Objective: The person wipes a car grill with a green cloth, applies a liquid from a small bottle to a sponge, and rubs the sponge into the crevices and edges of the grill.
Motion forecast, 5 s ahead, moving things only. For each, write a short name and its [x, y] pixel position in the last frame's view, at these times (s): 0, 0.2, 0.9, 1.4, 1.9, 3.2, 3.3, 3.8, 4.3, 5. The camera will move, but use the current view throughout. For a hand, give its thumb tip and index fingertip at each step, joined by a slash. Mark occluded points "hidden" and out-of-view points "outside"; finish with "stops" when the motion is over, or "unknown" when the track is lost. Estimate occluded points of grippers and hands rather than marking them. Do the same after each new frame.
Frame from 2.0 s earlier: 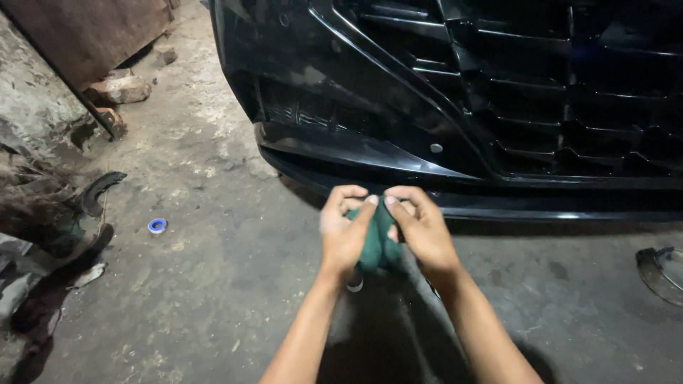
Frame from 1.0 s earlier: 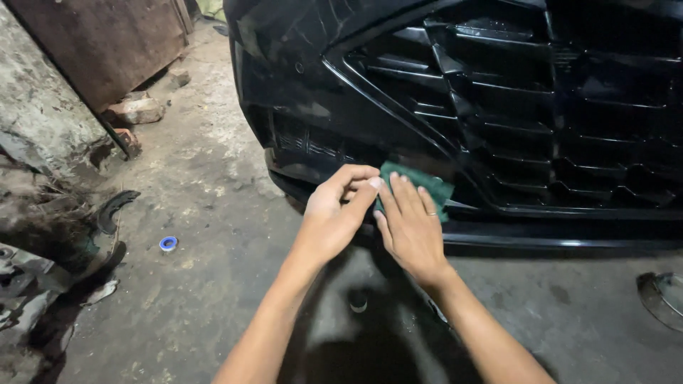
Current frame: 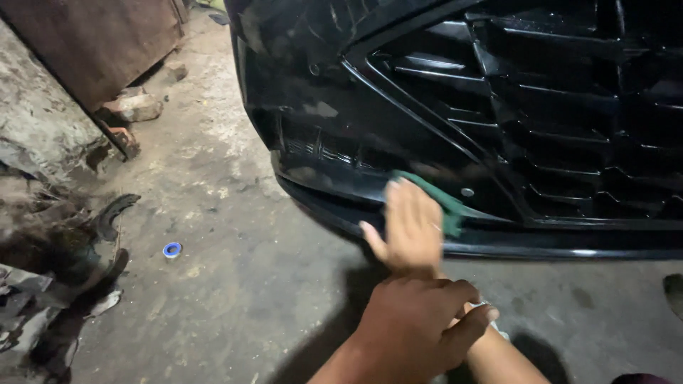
green cloth: [430, 201] [396, 185] [428, 194] [539, 202] [401, 75] [651, 14] [597, 22] [616, 11] [590, 8] [670, 8]
left hand: [489, 311]/[469, 310] [503, 313]/[482, 314] [541, 332]/[516, 340] [502, 316]/[467, 335] [464, 253]/[480, 267] [442, 211]/[455, 221] [446, 210]/[451, 213] [567, 130]/[558, 90] [528, 123]/[524, 97] [488, 139]/[501, 131]
right hand: [362, 224]/[391, 187] [351, 222]/[364, 180] [384, 226]/[387, 188] [565, 208]/[588, 182] [348, 126]/[340, 76] [516, 30]/[542, 6] [491, 19]/[501, 5] [532, 41]/outside [531, 59]/[503, 30] [596, 36]/[575, 6]

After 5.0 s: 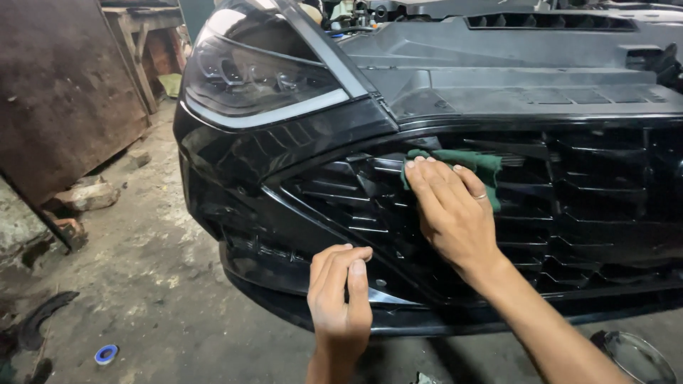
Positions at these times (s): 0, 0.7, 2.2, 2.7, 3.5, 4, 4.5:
green cloth: [461, 171] [413, 159] [431, 163] [390, 198] [378, 191] [371, 176] [364, 184]
left hand: [354, 266]/[371, 254] [339, 268]/[360, 264] [369, 264]/[371, 250] [335, 253]/[345, 246] [347, 268]/[358, 264] [350, 253]/[360, 252] [338, 256]/[347, 257]
right hand: [424, 185]/[407, 165] [377, 180]/[360, 170] [382, 176]/[365, 167] [350, 204]/[349, 169] [392, 207]/[382, 181] [332, 178]/[326, 174] [372, 213]/[359, 190]

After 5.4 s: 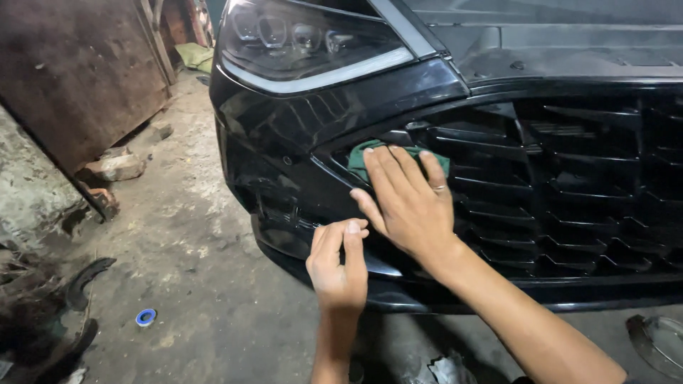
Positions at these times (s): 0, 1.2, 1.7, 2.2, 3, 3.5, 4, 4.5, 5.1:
green cloth: [395, 159] [420, 155] [465, 187] [453, 184] [494, 182] [430, 185] [348, 289] outside hidden
small white bottle: [355, 374] [355, 374] [355, 374] [355, 374] [355, 374] [355, 374] [355, 374] [341, 380] [339, 322]
black bottle cap: [355, 369] [355, 369] [355, 369] [355, 369] [355, 369] [355, 369] [355, 369] [339, 375] [347, 308]
left hand: [350, 228]/[366, 227] [382, 227]/[397, 231] [394, 245]/[404, 243] [405, 255]/[414, 253] [400, 243]/[411, 245] [409, 236]/[415, 226] [337, 258]/[340, 259] [311, 380]/outside [345, 328]/[335, 311]
right hand: [356, 187]/[371, 153] [430, 181]/[422, 149] [481, 195]/[491, 167] [465, 180]/[484, 187] [506, 203]/[506, 173] [444, 191]/[435, 162] [357, 307]/[352, 292] [340, 377]/[338, 365] [341, 316]/[341, 299]

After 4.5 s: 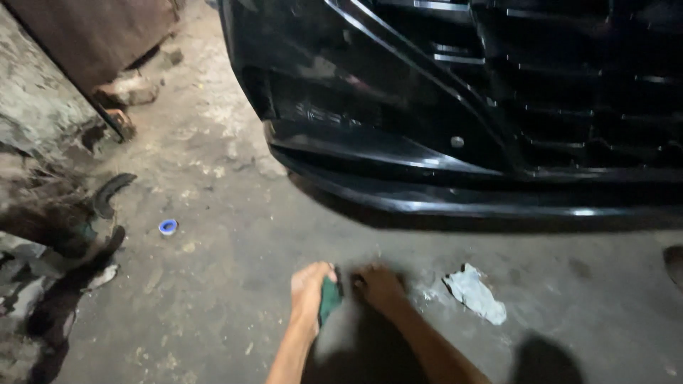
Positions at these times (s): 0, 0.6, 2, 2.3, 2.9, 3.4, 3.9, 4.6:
green cloth: [330, 298] hidden hidden hidden [383, 203] [376, 196] [377, 189] [382, 182]
small white bottle: [359, 286] [360, 195] [378, 162] [382, 155] [384, 162] [376, 147] stops
black bottle cap: [357, 281] [371, 177] [458, 123] [461, 164] [445, 161] [433, 159] stops
left hand: [330, 271]/[332, 278] [368, 206]/[357, 191] [400, 206]/[399, 179] [409, 182]/[395, 154] [405, 191]/[402, 158] [399, 176]/[395, 145] [395, 168]/[391, 142] [395, 163]/[390, 138]
right hand: [358, 282]/[356, 272] [365, 182]/[364, 172] [465, 143]/[462, 100] [427, 166]/[421, 139] [399, 174]/[398, 157] [401, 176]/[385, 137] [406, 175]/[386, 138] [406, 172]/[385, 146]

